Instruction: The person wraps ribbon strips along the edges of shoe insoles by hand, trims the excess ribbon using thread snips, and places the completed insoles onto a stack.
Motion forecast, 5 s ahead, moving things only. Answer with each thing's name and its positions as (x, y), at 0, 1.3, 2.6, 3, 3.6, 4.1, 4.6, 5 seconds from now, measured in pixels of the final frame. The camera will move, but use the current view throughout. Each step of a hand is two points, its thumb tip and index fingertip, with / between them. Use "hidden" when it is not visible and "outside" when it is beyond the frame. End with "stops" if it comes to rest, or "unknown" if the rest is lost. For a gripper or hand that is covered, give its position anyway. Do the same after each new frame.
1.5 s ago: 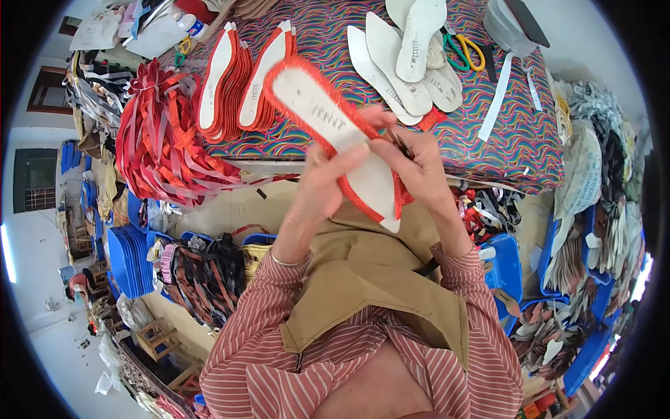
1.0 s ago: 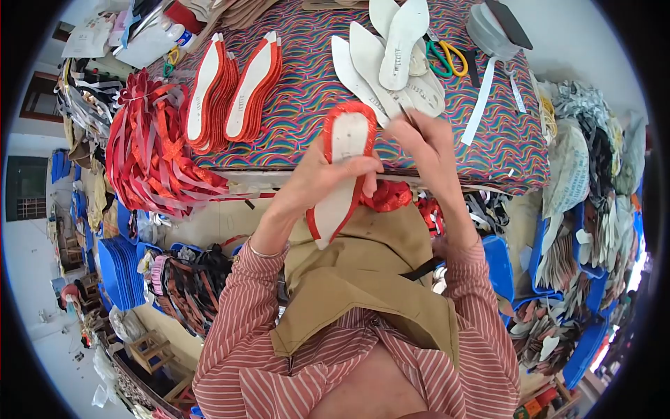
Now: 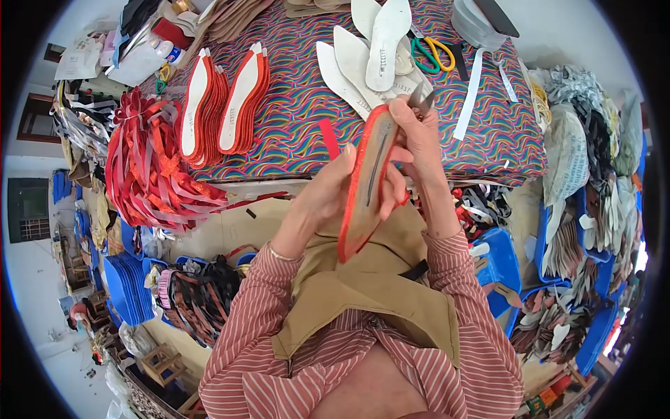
white insole with red trim: (368, 180) (335, 158) (373, 118) (344, 156) (237, 91) stops
thread snips: (421, 102) hidden (421, 156) (407, 151) (344, 141) (373, 120) (428, 140) (446, 139)
red ribbon strip: (330, 141) (330, 141) (330, 141) (330, 141) (350, 182) (350, 169) (387, 170) (407, 173)
left hand: (366, 144)/(407, 162) (296, 98)/(350, 114) (380, 175)/(382, 185) (312, 140)/(313, 123) (233, 97)/(221, 83) (290, 124)/(289, 111) (386, 152)/(394, 144) (410, 159)/(420, 160)
right hand: (391, 103)/(389, 113) (372, 182)/(381, 195) (400, 147)/(392, 156) (388, 151)/(381, 165) (340, 143)/(348, 141) (343, 136)/(345, 130) (399, 140)/(398, 134) (421, 134)/(415, 130)

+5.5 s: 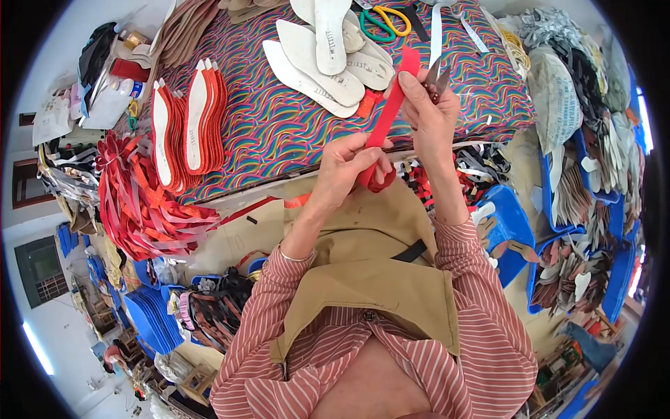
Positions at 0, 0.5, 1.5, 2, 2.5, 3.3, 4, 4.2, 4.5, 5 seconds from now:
thread snips: (435, 82) (476, 89) (510, 99) (521, 96) (507, 95) (592, 119) hidden hidden hidden hidden
red ribbon strip: (383, 128) (402, 130) (431, 141) (442, 147) (446, 153) (469, 157) (502, 183) (510, 190) (530, 198) (540, 183)
left hand: (377, 152)/(391, 147) (385, 163)/(394, 144) (394, 177)/(391, 171) (394, 186)/(395, 183) (408, 186)/(405, 173) (335, 205)/(334, 208) (306, 211)/(303, 215) (306, 213)/(304, 211) (406, 196)/(413, 171) (491, 172)/(494, 167)
right hand: (408, 80)/(408, 80) (452, 81)/(455, 85) (489, 85)/(488, 93) (508, 83)/(495, 82) (502, 86)/(489, 82) (586, 102)/(582, 98) (635, 135)/(636, 126) unknown

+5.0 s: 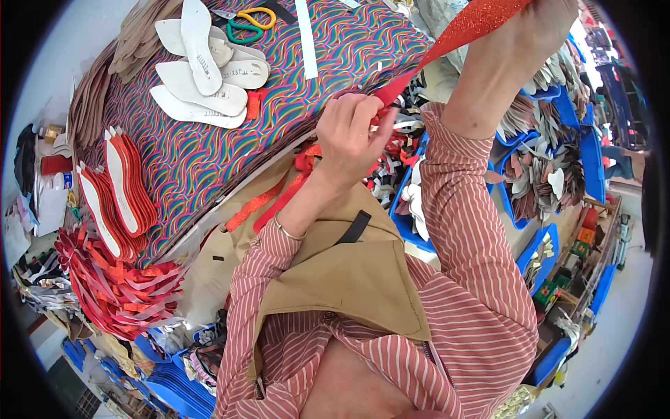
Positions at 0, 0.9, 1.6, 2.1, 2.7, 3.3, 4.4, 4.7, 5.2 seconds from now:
white pointed insole: (199, 44) (199, 44) (199, 44) (199, 44) (199, 44) (195, 36) (245, 151) (249, 156) (251, 162)
thread snips: hidden hidden hidden (364, 66) (342, 53) (233, 42) (290, 81) (287, 92) (281, 77)
red ribbon strip: (403, 84) (392, 113) (405, 77) (432, 114) (307, 97) (258, 98) (271, 122) (273, 130) (274, 138)
left hand: (383, 111)/(380, 103) (261, 167)/(259, 158) (334, 165)/(340, 167) (313, 86)/(324, 77) (298, 84)/(300, 79) (208, 46)/(180, 43) (241, 148)/(241, 136) (244, 152)/(246, 140) (250, 159)/(250, 145)

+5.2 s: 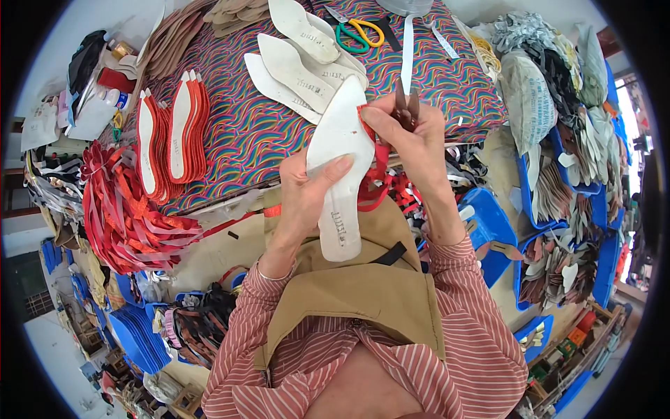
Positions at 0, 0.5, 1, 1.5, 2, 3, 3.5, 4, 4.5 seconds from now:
white pointed insole: (340, 166) (322, 140) (331, 125) (329, 91) (356, 106) (271, 113) (391, 122) (350, 152) (391, 149)
thread snips: (405, 107) (371, 161) (378, 156) (395, 136) (412, 116) (445, 118) (462, 119) (499, 164) (462, 142)
red ribbon strip: (380, 155) (353, 132) (360, 122) (362, 114) (387, 109) (351, 141) (432, 101) (422, 134) (415, 134)
left hand: (345, 163)/(347, 150) (324, 133)/(326, 125) (339, 118)/(342, 103) (341, 108)/(355, 98) (375, 148)/(383, 128) (282, 89)/(294, 92) (367, 182)/(381, 151) (361, 165)/(361, 159) (394, 161)/(388, 154)
right hand: (369, 117)/(366, 119) (353, 164)/(349, 159) (361, 159)/(362, 171) (371, 154)/(366, 148) (383, 120)/(377, 125) (370, 178)/(365, 163) (456, 127)/(459, 120) (485, 169)/(488, 174) (444, 152)/(439, 138)

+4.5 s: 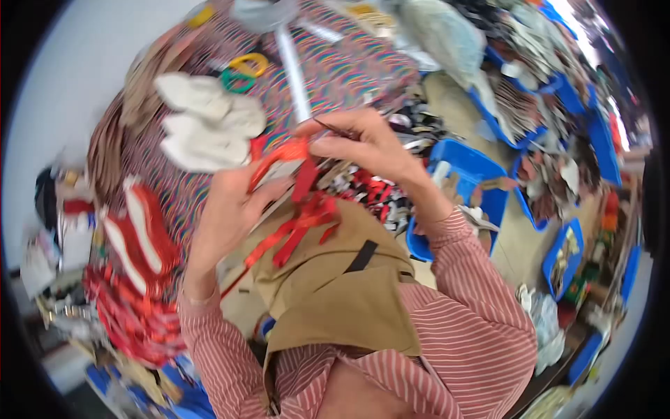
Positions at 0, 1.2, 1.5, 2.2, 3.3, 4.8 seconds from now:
white pointed insole: (274, 178) (247, 205) (250, 207) (259, 177) (214, 173) (173, 168)
thread snips: (339, 131) (323, 174) (328, 188) (318, 136) (296, 162) hidden
red ribbon strip: (288, 153) (204, 143) (195, 144) (160, 130) (117, 148) (102, 178)
left hand: (280, 188)/(276, 183) (231, 166)/(251, 151) (216, 162)/(235, 159) (251, 147)/(257, 127) (202, 138)/(205, 128) (188, 156)/(196, 138)
right hand: (323, 152)/(314, 142) (290, 199)/(290, 198) (298, 200)/(296, 198) (298, 161)/(291, 164) (282, 175)/(303, 191) (283, 152)/(289, 159)

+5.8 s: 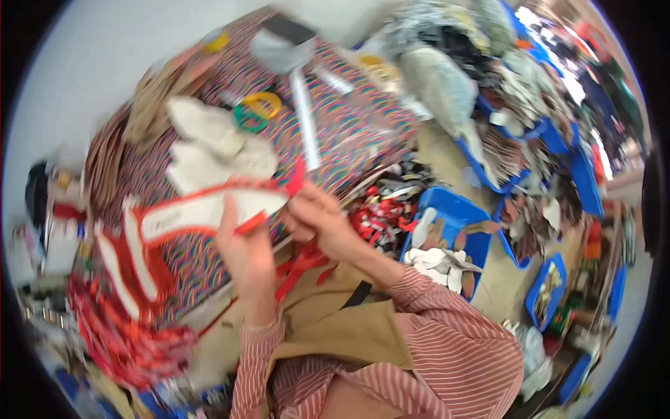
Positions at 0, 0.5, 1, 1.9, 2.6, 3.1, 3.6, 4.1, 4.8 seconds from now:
white pointed insole: (209, 209) (218, 212) (209, 221) (205, 223) (225, 233) (262, 245) (261, 243) (253, 249) (234, 247)
thread snips: hidden hidden hidden (288, 202) (287, 219) (255, 186) (263, 189) (266, 200) (284, 231)
red ribbon strip: (141, 222) (154, 223) (143, 231) (126, 227) (153, 220) (233, 197) (241, 198) (227, 194) (184, 199)
left hand: (232, 199)/(239, 179) (240, 203)/(245, 184) (235, 209)/(236, 187) (247, 221)/(243, 190) (250, 234)/(244, 199) (284, 250)/(284, 246) (282, 247)/(280, 247) (223, 221)/(247, 218) (182, 217)/(212, 192)
right hand: (296, 203)/(286, 199) (299, 204)/(299, 218) (292, 212)/(295, 222) (271, 217)/(280, 227) (269, 229)/(283, 236) (243, 196)/(262, 196) (238, 207)/(261, 208) (243, 215)/(246, 210) (267, 251)/(269, 250)

